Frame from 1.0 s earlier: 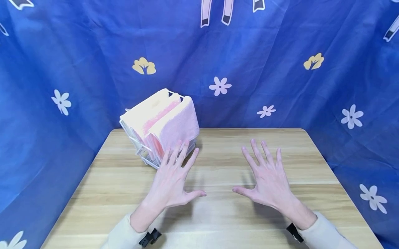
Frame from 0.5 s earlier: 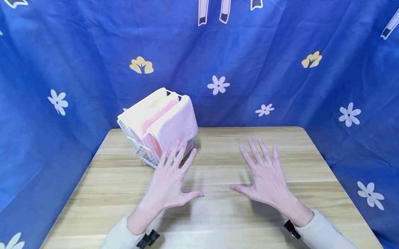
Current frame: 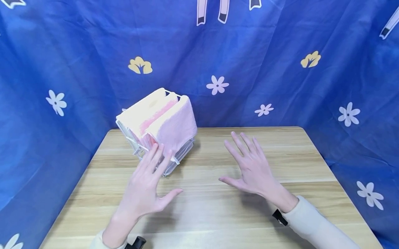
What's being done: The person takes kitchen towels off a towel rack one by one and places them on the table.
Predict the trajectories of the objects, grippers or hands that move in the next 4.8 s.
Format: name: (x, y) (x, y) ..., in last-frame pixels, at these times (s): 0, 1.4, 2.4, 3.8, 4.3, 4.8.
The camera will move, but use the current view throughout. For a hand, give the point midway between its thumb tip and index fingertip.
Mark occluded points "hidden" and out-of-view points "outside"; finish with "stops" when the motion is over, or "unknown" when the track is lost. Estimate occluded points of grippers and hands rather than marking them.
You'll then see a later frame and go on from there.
pink towel with tag: (175, 125) (175, 125) (173, 128) (172, 123) (174, 118) (180, 115)
left hand: (165, 171) (132, 140) stops
right hand: (212, 160) (165, 123) (154, 115) (159, 109) (164, 101) (175, 93)

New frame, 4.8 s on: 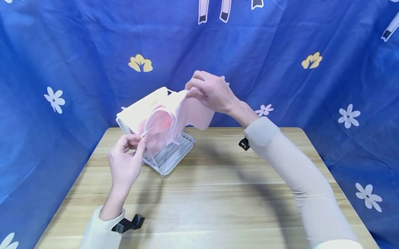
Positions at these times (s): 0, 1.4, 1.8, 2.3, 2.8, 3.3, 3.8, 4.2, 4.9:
pink towel with tag: (181, 114) (226, 116) (228, 126) (227, 136) (226, 148) (225, 159) (223, 164) (223, 160) (221, 153)
right hand: (175, 92) (219, 92) (222, 106) (221, 119) (220, 132) (216, 144) (211, 147) (211, 142) (207, 135)

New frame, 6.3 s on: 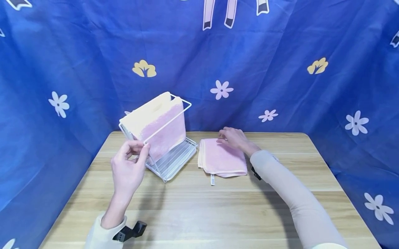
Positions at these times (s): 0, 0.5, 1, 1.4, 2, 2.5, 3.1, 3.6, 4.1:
right hand: (207, 139) (200, 130) (192, 112) (179, 108) (162, 107) (149, 112) (143, 114) (143, 116) (144, 113)

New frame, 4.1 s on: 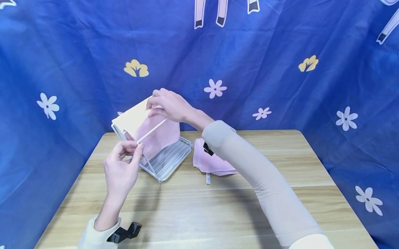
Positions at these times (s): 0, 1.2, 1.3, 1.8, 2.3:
pink towel: (155, 128) (154, 117) (154, 117) (155, 112) (157, 104)
right hand: (136, 113) (143, 95) (144, 94) (148, 89) (152, 80)

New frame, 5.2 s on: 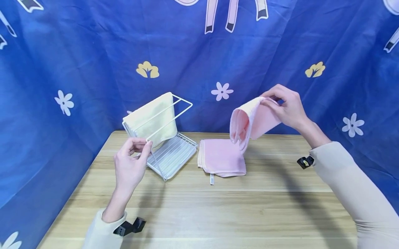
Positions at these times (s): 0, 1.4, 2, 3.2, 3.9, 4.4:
pink towel: (252, 120) (276, 157) (280, 167) (271, 164) (269, 161) (269, 159)
right hand: (251, 99) (278, 144) (278, 153) (264, 144) (258, 142) (257, 142)

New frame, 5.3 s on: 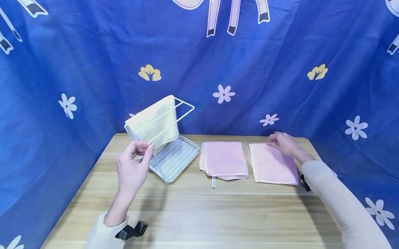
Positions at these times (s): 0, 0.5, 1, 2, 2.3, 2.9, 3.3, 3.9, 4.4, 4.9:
right hand: (258, 143) (245, 133) (229, 126) (183, 115) (171, 111) (152, 109) (144, 109) (136, 112) (137, 112) (138, 109)

